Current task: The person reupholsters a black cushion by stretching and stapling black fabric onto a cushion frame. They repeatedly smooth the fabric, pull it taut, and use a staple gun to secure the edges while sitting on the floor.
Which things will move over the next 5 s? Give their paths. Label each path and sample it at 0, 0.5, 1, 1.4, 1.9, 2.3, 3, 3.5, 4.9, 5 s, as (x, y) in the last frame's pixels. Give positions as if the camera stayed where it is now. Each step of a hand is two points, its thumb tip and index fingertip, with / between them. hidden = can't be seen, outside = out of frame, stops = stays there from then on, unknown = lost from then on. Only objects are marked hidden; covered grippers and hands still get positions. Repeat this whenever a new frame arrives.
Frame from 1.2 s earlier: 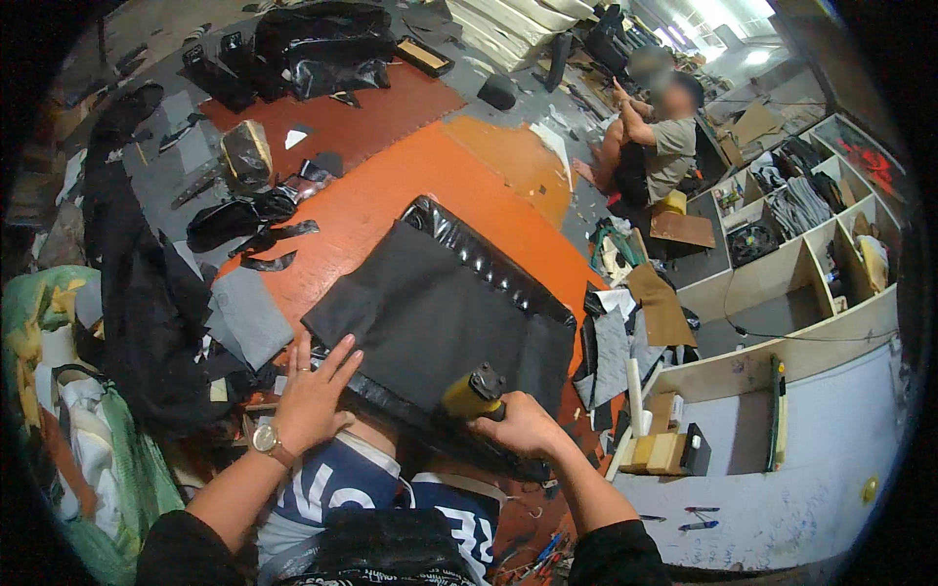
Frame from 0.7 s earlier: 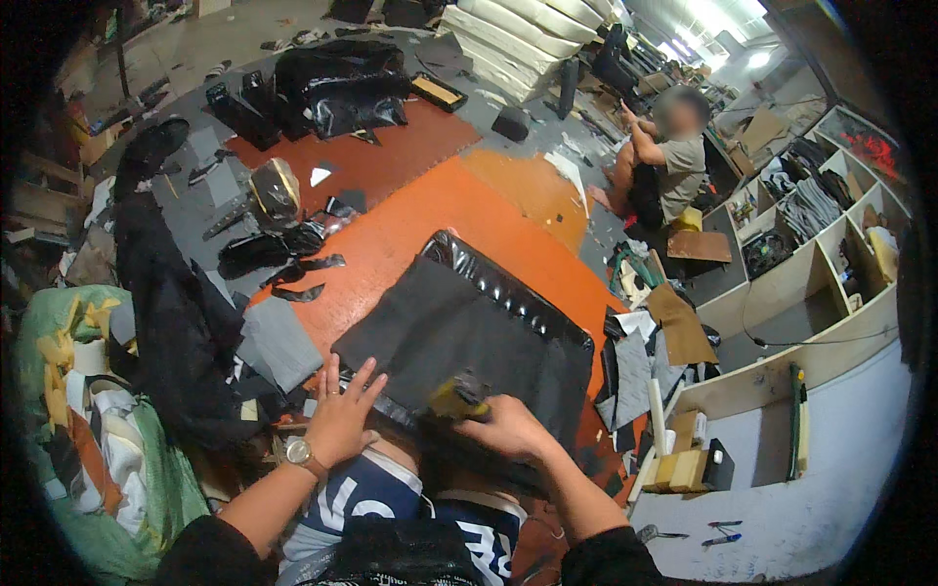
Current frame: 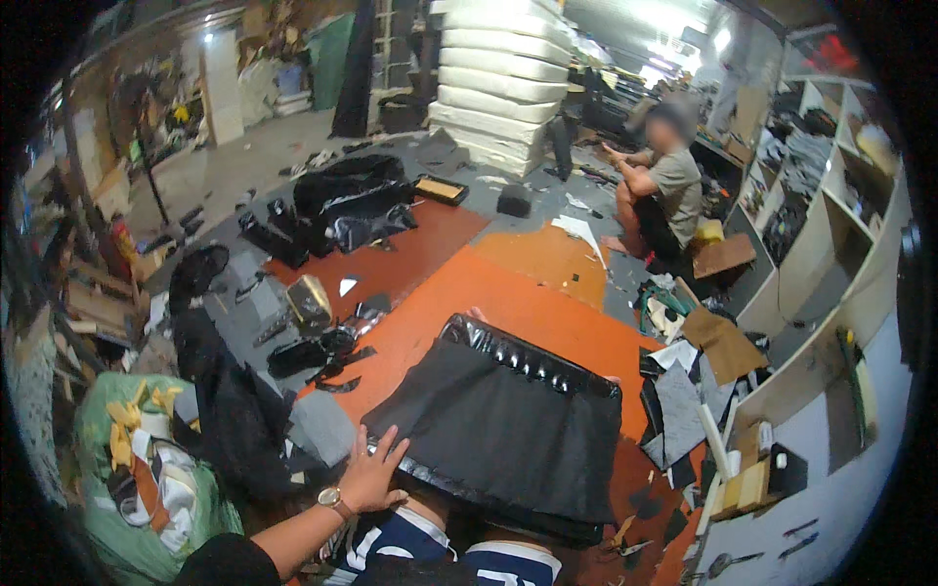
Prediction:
black upholstered cushion: (495, 429) (528, 441) (517, 435) (535, 448) (506, 441) (513, 445) stops
left hand: (406, 498)/(404, 443) (430, 458)/(414, 438) (467, 456)/(430, 439) (445, 423)/(434, 405) (381, 417)/(384, 427) (396, 474)/(369, 479) (395, 494)/(404, 460) (385, 500)/(401, 481) (398, 509)/(407, 480) (464, 511)/(476, 462)
right hand: (585, 541)/(603, 538) (569, 549)/(570, 539) (644, 455)/(650, 461) (642, 517)/(649, 514) (585, 531)/(607, 534) (555, 525)/(572, 531) (556, 535)/(561, 505) (552, 536)/(557, 520) (564, 541)/(557, 534) (565, 541)/(557, 532)

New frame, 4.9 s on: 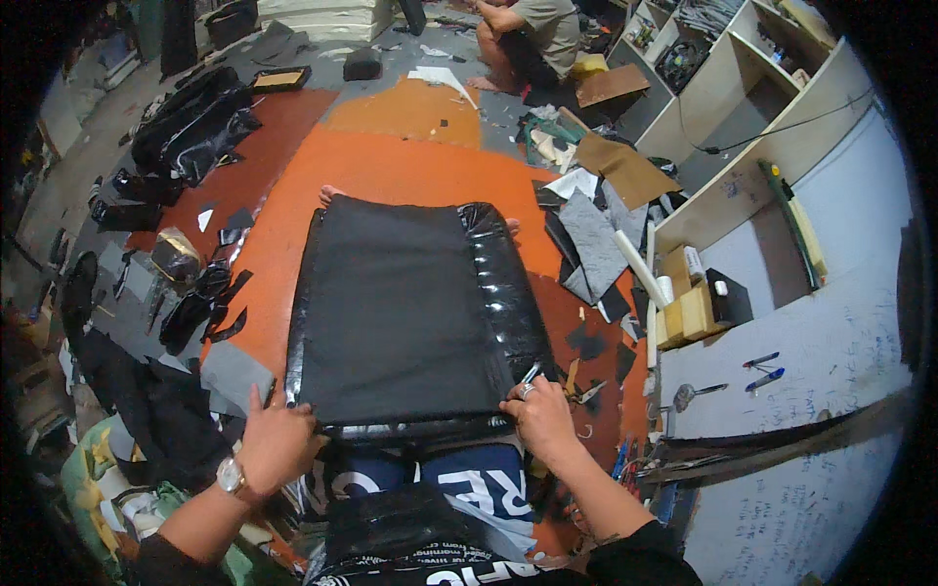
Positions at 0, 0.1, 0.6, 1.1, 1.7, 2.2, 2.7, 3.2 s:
yellow and black staple gun: hidden hidden hidden hidden (541, 472) (556, 482) (567, 377) (548, 384)
left hand: (330, 441)/(323, 405) (393, 419)/(381, 358) (473, 446)/(488, 395) (470, 445)/(495, 408) unknown
right hand: (514, 413)/(503, 408) (514, 413)/(502, 406) (524, 402)/(533, 399) (541, 401)/(549, 401) (515, 488)/(532, 489) (544, 477)/(549, 474) (568, 409)/(571, 387) (550, 410)/(563, 395)

